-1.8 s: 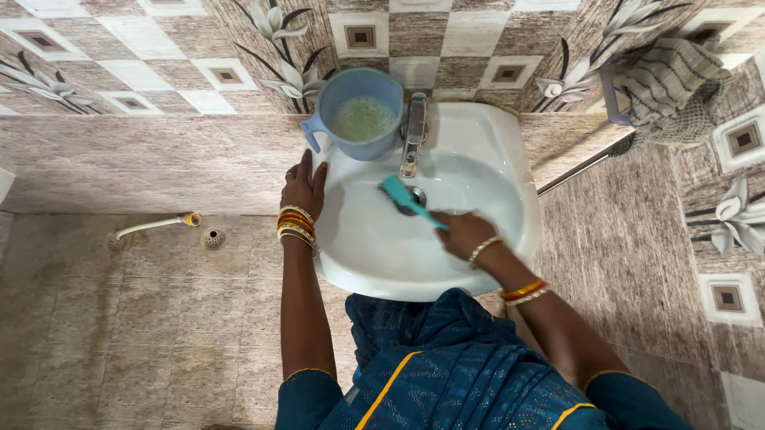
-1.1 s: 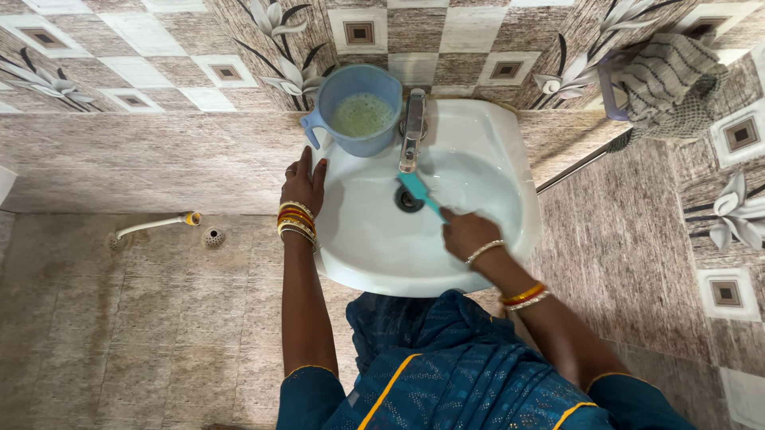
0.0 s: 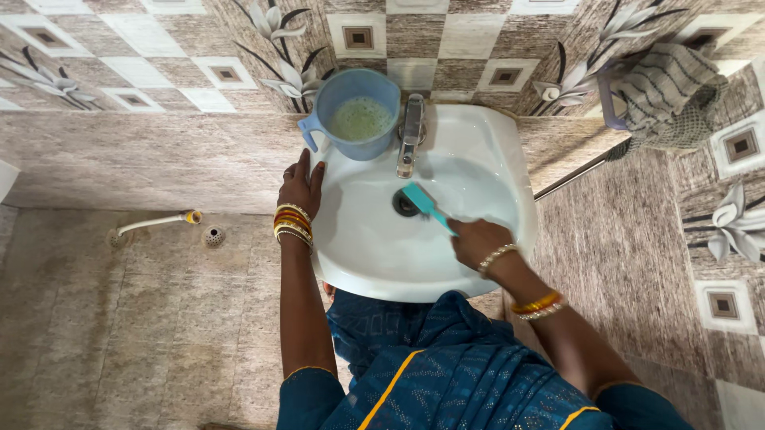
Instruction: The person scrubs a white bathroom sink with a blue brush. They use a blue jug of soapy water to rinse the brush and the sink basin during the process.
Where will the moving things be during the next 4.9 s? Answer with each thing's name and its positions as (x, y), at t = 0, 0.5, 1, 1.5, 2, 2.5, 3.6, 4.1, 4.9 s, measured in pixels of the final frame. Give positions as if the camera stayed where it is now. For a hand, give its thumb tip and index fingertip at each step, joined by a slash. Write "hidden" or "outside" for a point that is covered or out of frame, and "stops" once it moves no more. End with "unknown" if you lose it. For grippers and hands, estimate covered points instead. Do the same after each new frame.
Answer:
turquoise scrub brush: (435, 214) (426, 211) (418, 217) (418, 223) (412, 207) (427, 225) (369, 194) (363, 196) (420, 210)
left hand: (322, 166)/(305, 151) (324, 168)/(306, 152) (327, 174)/(309, 159) (440, 227)/(417, 205) (406, 225)/(404, 214) (399, 233)/(411, 214) (367, 221)/(365, 205) (357, 210)/(352, 201) (405, 222)/(409, 211)
right hand: (448, 243)/(445, 229) (446, 237)/(440, 220) (439, 244)/(439, 227) (432, 251)/(428, 246) (497, 195)/(528, 166) stops

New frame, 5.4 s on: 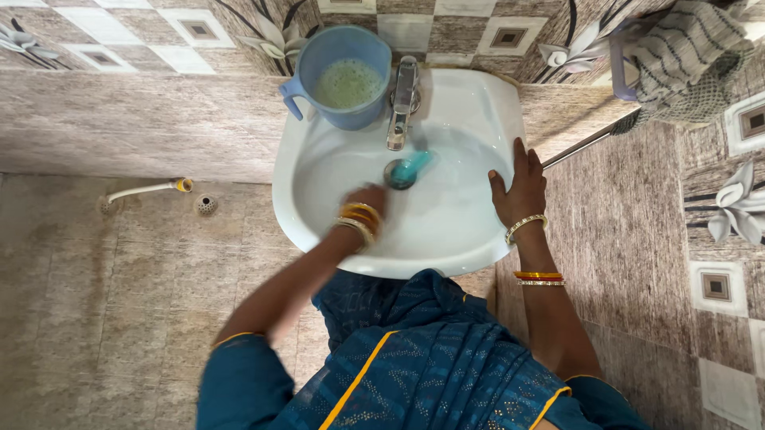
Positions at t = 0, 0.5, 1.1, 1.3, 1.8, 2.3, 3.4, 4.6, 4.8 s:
turquoise scrub brush: (396, 179) (408, 195) (332, 175) (413, 223) (403, 232) (436, 228) (420, 199) (333, 169) (387, 186)
left hand: (378, 203)/(375, 190) (392, 218)/(391, 213) (332, 204)/(327, 196) (393, 237)/(402, 220) (386, 245)/(384, 240) (418, 236)/(426, 231) (403, 215)/(402, 210) (329, 191)/(322, 187) (377, 207)/(374, 206)

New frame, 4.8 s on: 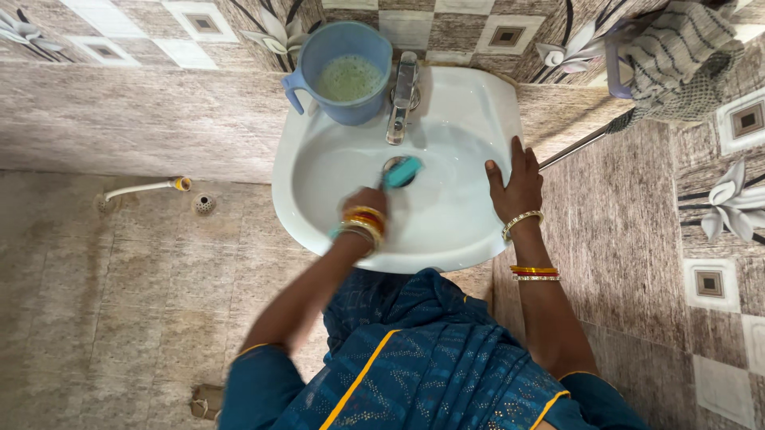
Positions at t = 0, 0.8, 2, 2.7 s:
turquoise scrub brush: (386, 184) (409, 217) (308, 177) (348, 219)
left hand: (376, 205)/(374, 204) (392, 235)/(388, 230) (308, 196)/(298, 197) (335, 245)/(329, 232)

